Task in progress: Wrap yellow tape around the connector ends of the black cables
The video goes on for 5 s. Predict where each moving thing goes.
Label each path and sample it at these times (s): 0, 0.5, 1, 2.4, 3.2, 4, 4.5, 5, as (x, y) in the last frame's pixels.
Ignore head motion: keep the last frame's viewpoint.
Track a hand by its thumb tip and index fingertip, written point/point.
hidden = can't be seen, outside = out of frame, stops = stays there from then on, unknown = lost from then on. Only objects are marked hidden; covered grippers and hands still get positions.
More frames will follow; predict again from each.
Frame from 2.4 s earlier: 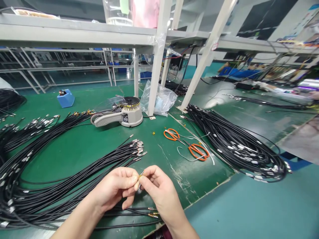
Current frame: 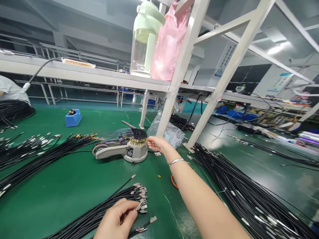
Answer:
black cable with metal connector: (139, 206) (136, 205) (136, 206) (142, 223) (146, 229) (147, 229) (147, 231) (147, 231)
left hand: (137, 210)/(144, 210) (135, 210)/(138, 206) (134, 211)/(137, 208) (134, 232)/(141, 223) outside/(148, 238) outside/(147, 226) outside/(143, 236) outside

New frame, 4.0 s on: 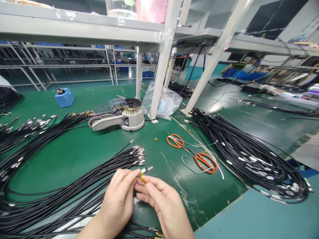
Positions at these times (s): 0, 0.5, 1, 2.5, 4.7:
black cable with metal connector: (142, 172) (142, 173) (142, 174) (142, 194) hidden
piece of yellow tape: (143, 177) (141, 175) (142, 177) (141, 195) hidden
left hand: (132, 181)/(142, 170) (135, 180)/(139, 177) (135, 179)/(138, 182) (142, 195)/(135, 210) (130, 170)/(134, 168)
right hand: (145, 181)/(140, 177) (154, 178)/(147, 174) (143, 180)/(143, 185) (139, 193)/(141, 188) (141, 106)/(141, 107)

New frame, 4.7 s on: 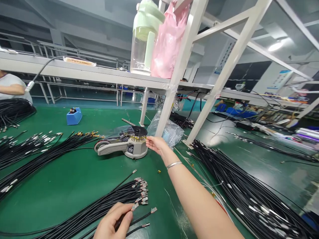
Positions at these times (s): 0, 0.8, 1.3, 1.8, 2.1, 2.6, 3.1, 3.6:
black cable with metal connector: (134, 207) (134, 206) (138, 216) (136, 217) (137, 215) (138, 215) (137, 218) (138, 223)
piece of yellow tape: hidden (149, 140) (138, 226) (136, 221) (138, 220) (136, 219) (136, 221) (136, 225)
left hand: (134, 212)/(138, 208) (129, 214)/(134, 208) (129, 226)/(137, 230) (126, 230)/(139, 224) (126, 230)/(139, 220) (129, 223)/(136, 214) (127, 224)/(134, 224) (131, 225)/(134, 235)
right hand: (147, 135)/(147, 136) (151, 141)/(150, 142) (139, 225)/(136, 231) (137, 222)/(134, 228) (136, 219)/(134, 226) (138, 218)/(132, 224) (146, 225)/(140, 218) (138, 228)/(135, 233)

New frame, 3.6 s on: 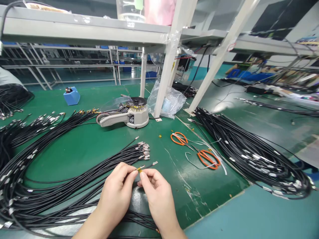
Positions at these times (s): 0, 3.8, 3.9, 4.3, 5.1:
black cable with metal connector: hidden (145, 154) (145, 154) (147, 157) (155, 168)
piece of yellow tape: hidden (142, 108) (142, 108) (161, 144) (155, 172)
left hand: (135, 170)/(138, 176) (143, 157)/(147, 157) (142, 158)/(145, 155) (144, 162)/(150, 158) (146, 176)/(157, 175)
right hand: (140, 171)/(139, 175) (142, 105)/(142, 107) (142, 104)/(142, 105) (160, 140)/(158, 144) (155, 171)/(154, 178)

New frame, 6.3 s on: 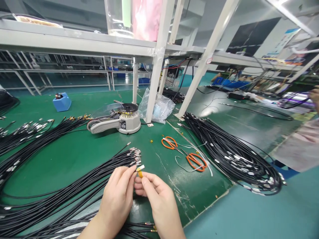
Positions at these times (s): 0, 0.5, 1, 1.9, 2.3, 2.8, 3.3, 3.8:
black cable with metal connector: (140, 168) (141, 169) (140, 172) (140, 173) (141, 173) (139, 192) (141, 174) (141, 174)
piece of yellow tape: (140, 174) (140, 172) (139, 174) (138, 175) (139, 175) (139, 192) (139, 176) (140, 176)
left hand: (132, 175)/(138, 167) (135, 177)/(138, 173) (136, 175)/(137, 185) (139, 174)/(136, 186) (140, 177)/(137, 189) (138, 193)/(133, 209) (141, 181)/(141, 190) (142, 181)/(138, 191)
right hand: (141, 174)/(136, 174) (140, 173)/(140, 176) (141, 176)/(140, 181) (141, 177)/(139, 182) (141, 176)/(140, 182) (138, 192)/(139, 189) (140, 175)/(142, 187) (140, 175)/(142, 185)

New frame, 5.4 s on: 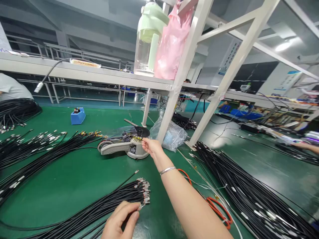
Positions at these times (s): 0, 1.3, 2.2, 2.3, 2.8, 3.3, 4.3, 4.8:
black cable with metal connector: (141, 206) (145, 217) (145, 217) (145, 214) (145, 218) (146, 223) outside (149, 222)
piece of yellow tape: (142, 139) (145, 221) (146, 223) (144, 218) (144, 220) (144, 224) outside (147, 225)
left hand: (139, 211)/(141, 207) (133, 229)/(148, 223) (135, 224)/(143, 219) (136, 225)/(143, 219) (138, 224)/(143, 225) (146, 226)/outside outside (152, 235)/outside
right hand: (142, 134)/(142, 135) (144, 221)/(144, 230) (153, 228)/(145, 217) (158, 225)/(151, 211) (146, 228)/(144, 236) (147, 228)/(144, 236) outside (153, 224)/(149, 235)

